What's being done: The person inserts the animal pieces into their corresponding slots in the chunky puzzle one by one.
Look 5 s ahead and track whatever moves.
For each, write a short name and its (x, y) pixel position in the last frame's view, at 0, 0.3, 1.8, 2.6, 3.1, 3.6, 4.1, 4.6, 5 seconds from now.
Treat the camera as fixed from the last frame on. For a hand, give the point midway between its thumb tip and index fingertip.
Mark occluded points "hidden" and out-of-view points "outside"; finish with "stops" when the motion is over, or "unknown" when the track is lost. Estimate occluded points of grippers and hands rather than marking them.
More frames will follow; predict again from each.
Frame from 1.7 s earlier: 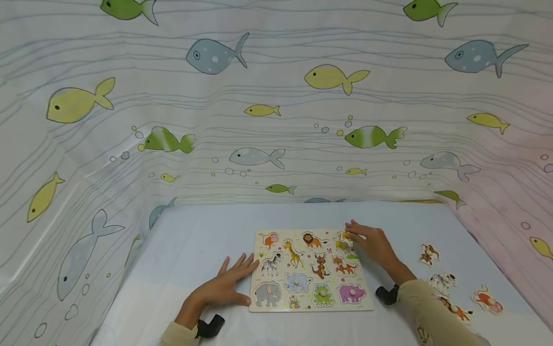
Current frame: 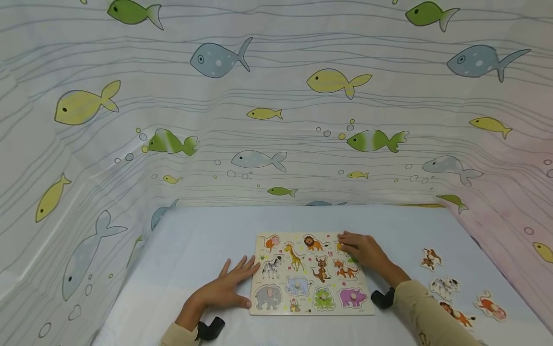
brown animal puzzle piece: (430, 259) (430, 259) (430, 259) (428, 265) (424, 260) (416, 247) (393, 248) (379, 252) (361, 254)
right hand: (336, 245) (336, 244) (418, 254) (421, 258) (423, 260) (417, 245) (390, 247) (374, 250) (357, 253)

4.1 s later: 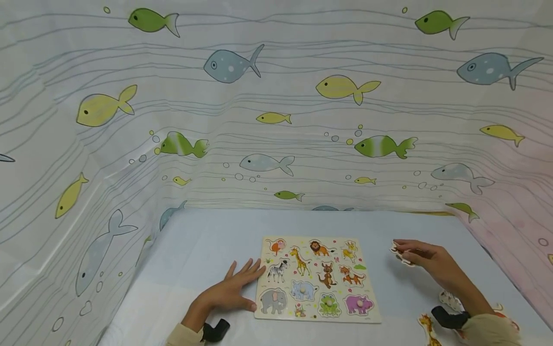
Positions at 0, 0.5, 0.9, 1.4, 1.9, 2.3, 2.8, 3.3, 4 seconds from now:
brown animal puzzle piece: (402, 254) (387, 257) (369, 259) (354, 262) (342, 262) (333, 263) (328, 269) stops
right hand: (398, 253) (382, 256) (365, 258) (347, 262) (336, 262) (328, 268) (320, 262) (319, 268) (317, 270)

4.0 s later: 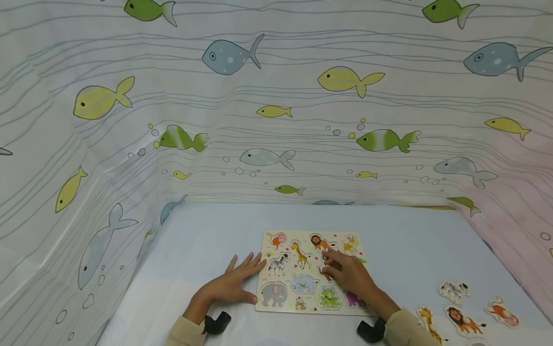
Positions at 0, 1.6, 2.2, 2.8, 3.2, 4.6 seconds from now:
zebra puzzle piece: (453, 290) (453, 290) (451, 293) (451, 295) (450, 297) (343, 256)
right hand: (318, 265) (463, 281) (459, 294) (456, 292) (454, 290) (341, 250)

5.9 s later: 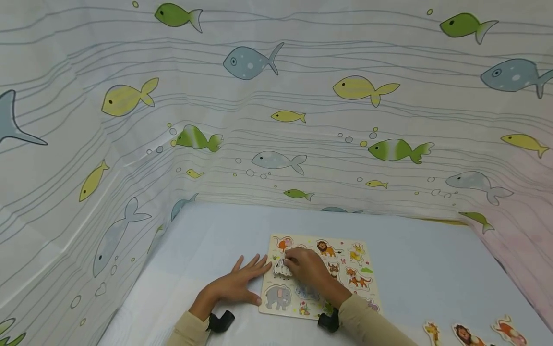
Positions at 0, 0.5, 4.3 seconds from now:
right hand: (279, 262) (278, 264) (458, 327)

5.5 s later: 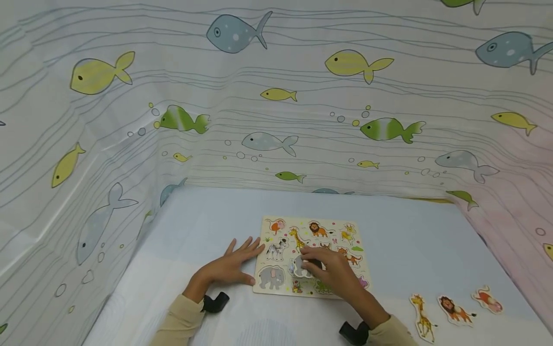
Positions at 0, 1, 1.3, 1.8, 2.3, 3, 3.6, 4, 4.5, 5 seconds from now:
gray elephant puzzle piece: (305, 266) (271, 275) stops
right hand: (297, 265) (262, 271) (260, 272) (258, 274) (257, 275) (259, 271) (301, 265) (344, 265) (407, 287) (413, 303)

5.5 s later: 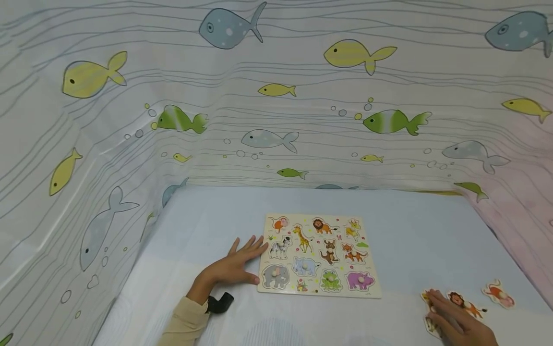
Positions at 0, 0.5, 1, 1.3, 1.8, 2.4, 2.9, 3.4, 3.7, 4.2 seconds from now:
giraffe puzzle piece: (431, 315) (431, 312) (431, 315) (424, 307) (379, 265) (303, 237) (299, 239) stops
right hand: (427, 303) (425, 311) (429, 307) (422, 299) (375, 264) (303, 234) (293, 236) stops

